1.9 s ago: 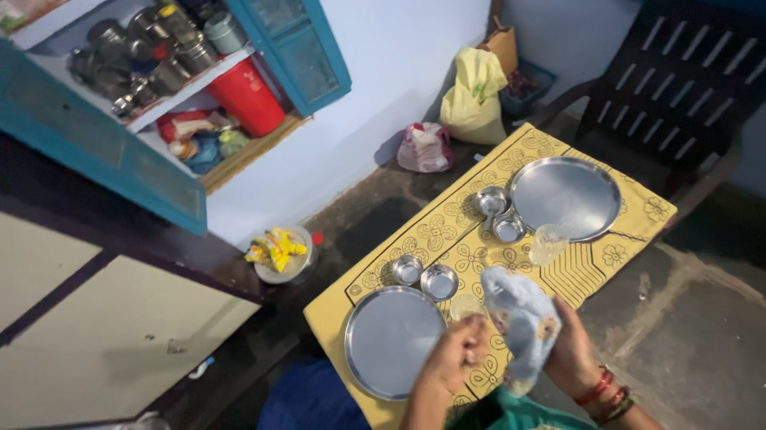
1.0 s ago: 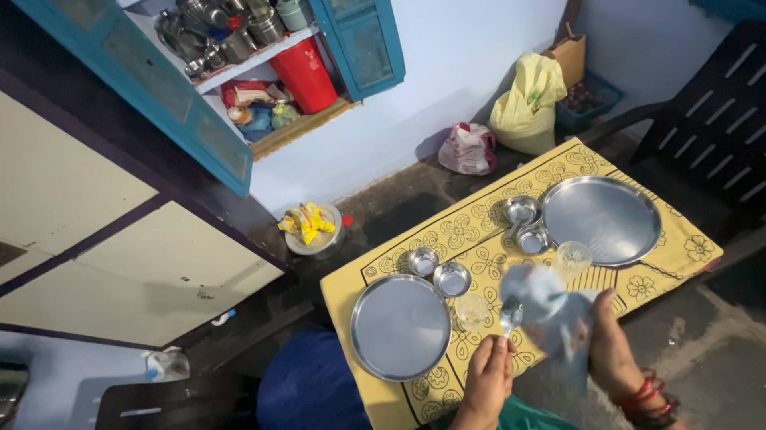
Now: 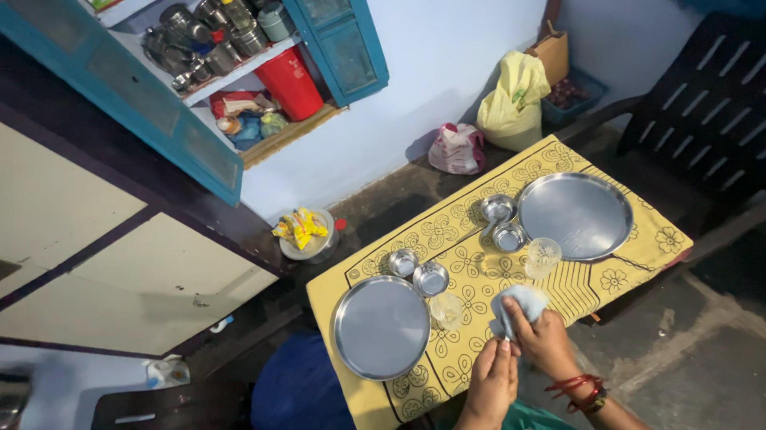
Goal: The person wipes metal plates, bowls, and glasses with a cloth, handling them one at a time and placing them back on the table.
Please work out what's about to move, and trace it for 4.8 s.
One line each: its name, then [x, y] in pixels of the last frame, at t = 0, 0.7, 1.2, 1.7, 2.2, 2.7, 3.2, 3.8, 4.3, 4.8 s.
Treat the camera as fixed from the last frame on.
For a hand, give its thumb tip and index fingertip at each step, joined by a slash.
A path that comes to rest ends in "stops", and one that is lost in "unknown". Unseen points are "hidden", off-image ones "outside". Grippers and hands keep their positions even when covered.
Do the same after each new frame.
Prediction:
light blue printed cloth: [517, 306] [490, 312] [478, 340] [464, 321] [412, 353] [407, 336] [408, 346] [439, 361] [523, 354] [520, 352]
steel spoon: [509, 338] [490, 338] [461, 334] [441, 294] [368, 330] [364, 326] [365, 317] [395, 309] [499, 293] [496, 295]
small steel bowl: [402, 262] [402, 262] [402, 262] [402, 262] [402, 262] [402, 262] [402, 262] [402, 262] [402, 262] [417, 255]
left hand: [505, 343]/[516, 356] [491, 352]/[507, 368] [466, 369]/[488, 383] [443, 349]/[457, 375] [351, 297]/[378, 294] [341, 288]/[370, 282] [353, 286]/[380, 281] [384, 284]/[412, 286] [415, 272]/[416, 266] [428, 273]/[424, 272]
right hand: [507, 304]/[511, 317] [491, 313]/[495, 325] [471, 344]/[471, 363] [457, 330]/[451, 339] [402, 361]/[401, 366] [394, 345]/[390, 338] [393, 350]/[393, 342] [424, 358]/[426, 361] [516, 325]/[518, 327] [513, 318]/[522, 340]

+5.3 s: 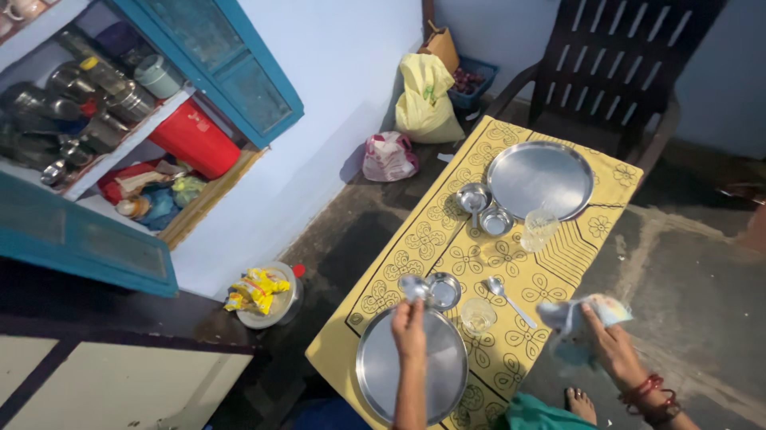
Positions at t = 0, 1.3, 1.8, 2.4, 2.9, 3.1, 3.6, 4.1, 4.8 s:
light blue printed cloth: [577, 325] [585, 282] [617, 310] [577, 382] [581, 373] [580, 384] [592, 387] [569, 396] outside
small steel bowl: [413, 288] [575, 292] [589, 297] [566, 325] [565, 324] [576, 336] [592, 344] [557, 356] [451, 404]
left hand: [417, 298]/[421, 292] [566, 302]/[573, 292] [567, 306]/[577, 304] [530, 310]/[554, 307] [532, 316]/[551, 303] [535, 320]/[558, 305] [550, 328]/[573, 310] [524, 342]/[546, 331] [427, 393]/[432, 379]
right hand: [586, 312]/[574, 311] [579, 291]/[571, 282] [583, 252]/[563, 254] [582, 373]/[552, 343] [590, 366]/[560, 339] [602, 378]/[576, 356] [591, 377]/[569, 338] [581, 395]/[557, 373] [480, 421]/[456, 404]

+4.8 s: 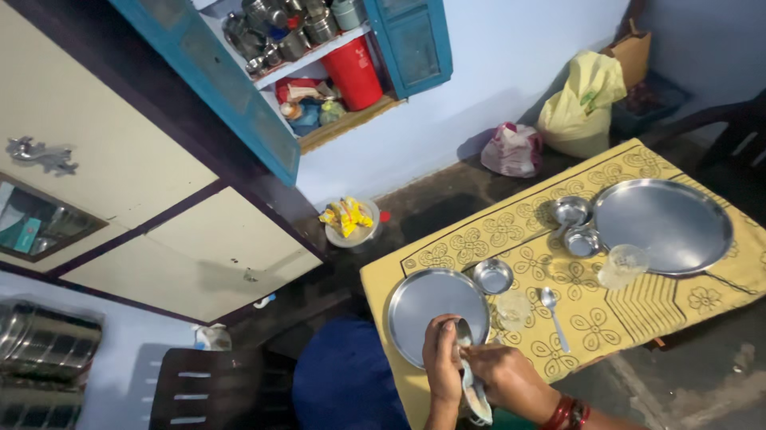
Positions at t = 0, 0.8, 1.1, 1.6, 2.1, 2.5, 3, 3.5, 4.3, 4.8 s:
light blue printed cloth: [474, 388] [430, 343] [442, 346] [406, 352] [450, 335] [431, 321] [421, 322] [465, 293] [466, 354] [508, 368]
small steel bowl: [462, 342] [410, 341] [401, 332] [394, 333] [423, 333] [431, 332] [414, 322] [446, 320] [447, 262] [458, 248]
left hand: [447, 325]/[457, 321] [399, 317]/[416, 320] [390, 315]/[408, 320] [386, 318]/[404, 313] [434, 354]/[436, 344] [445, 363]/[453, 351] [426, 331]/[436, 309] [453, 356]/[459, 351] [456, 292]/[459, 286] [462, 267]/[463, 269]
right hand: [480, 380]/[467, 356] [450, 363]/[427, 356] [418, 386]/[400, 358] [421, 369]/[406, 346] [458, 298]/[452, 297] [430, 326]/[425, 312] [418, 325]/[416, 297] [463, 279]/[451, 287] [478, 316]/[461, 324] [512, 363]/[510, 361]

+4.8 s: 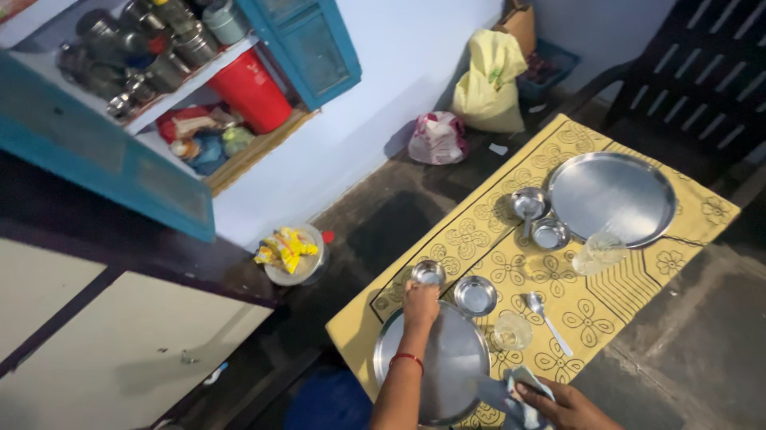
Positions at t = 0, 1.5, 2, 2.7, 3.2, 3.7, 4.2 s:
light blue printed cloth: [519, 399] [480, 374] [518, 364] [460, 411] outside outside outside
steel spoon: [546, 320] [546, 320] [546, 320] [546, 320] [548, 319] [534, 305] [430, 280]
wider steel bowl: [475, 295] [467, 370] [498, 386] [465, 409] outside outside outside
left hand: [436, 292]/[438, 294] [477, 381]/[478, 357] [474, 397]/[484, 388] [426, 405]/[462, 381] [420, 426]/[472, 406] outside/[431, 403] outside/[399, 424]
right hand: [523, 394]/[517, 387] [481, 391]/[468, 361] [519, 328]/[501, 333] [449, 421]/[459, 387] [559, 321]/[562, 319] [538, 306]/[546, 307] [440, 276]/[440, 274]

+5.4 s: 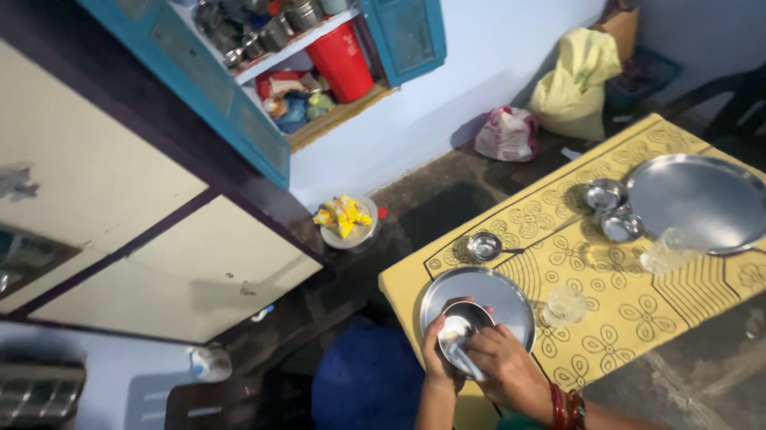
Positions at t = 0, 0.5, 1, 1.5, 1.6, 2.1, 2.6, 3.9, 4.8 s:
light blue printed cloth: [462, 349] [495, 363] [575, 417] [655, 425] outside outside outside outside outside
wider steel bowl: [466, 333] [508, 348] [586, 402] [671, 424] outside outside [637, 429] [617, 400] [632, 412]
left hand: [440, 318]/[468, 299] [484, 333]/[510, 314] [564, 353]/[604, 370] [651, 400]/[658, 384] [654, 409]/[666, 398] outside outside outside/[628, 398] outside/[637, 408]
right hand: [481, 377]/[464, 356] [496, 395]/[505, 364] outside/[583, 411] [651, 429]/[635, 404] outside outside/[698, 421] outside outside/[659, 424] outside/[679, 426]

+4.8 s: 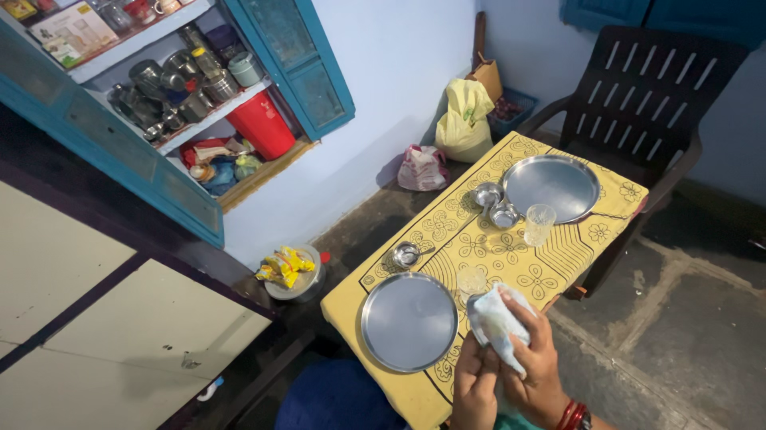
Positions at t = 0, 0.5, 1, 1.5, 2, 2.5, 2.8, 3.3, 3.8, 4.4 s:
light blue printed cloth: [503, 325] [563, 364] [488, 367] [472, 356] [459, 342] [495, 361] [469, 360] [465, 345] [501, 341] [599, 381]
wider steel bowl: [485, 322] [531, 337] [469, 342] [467, 346] [456, 338] [474, 327] [462, 333] [472, 325] [499, 323] [571, 341]
left hand: [490, 349]/[489, 320] [526, 376]/[524, 374] [442, 322]/[480, 315] [441, 315]/[470, 310] [438, 312]/[460, 303] [469, 326]/[467, 303] [443, 306]/[465, 302] [452, 299]/[480, 303] [483, 300]/[507, 305] [523, 324]/[557, 331]
right hand: [506, 346]/[502, 313] [539, 283]/[519, 294] [466, 380]/[475, 364] [481, 392]/[466, 359] [462, 374]/[457, 340] [477, 340]/[468, 340] [485, 387]/[464, 367] [474, 387]/[459, 365] [488, 367]/[486, 336] [598, 334]/[579, 329]

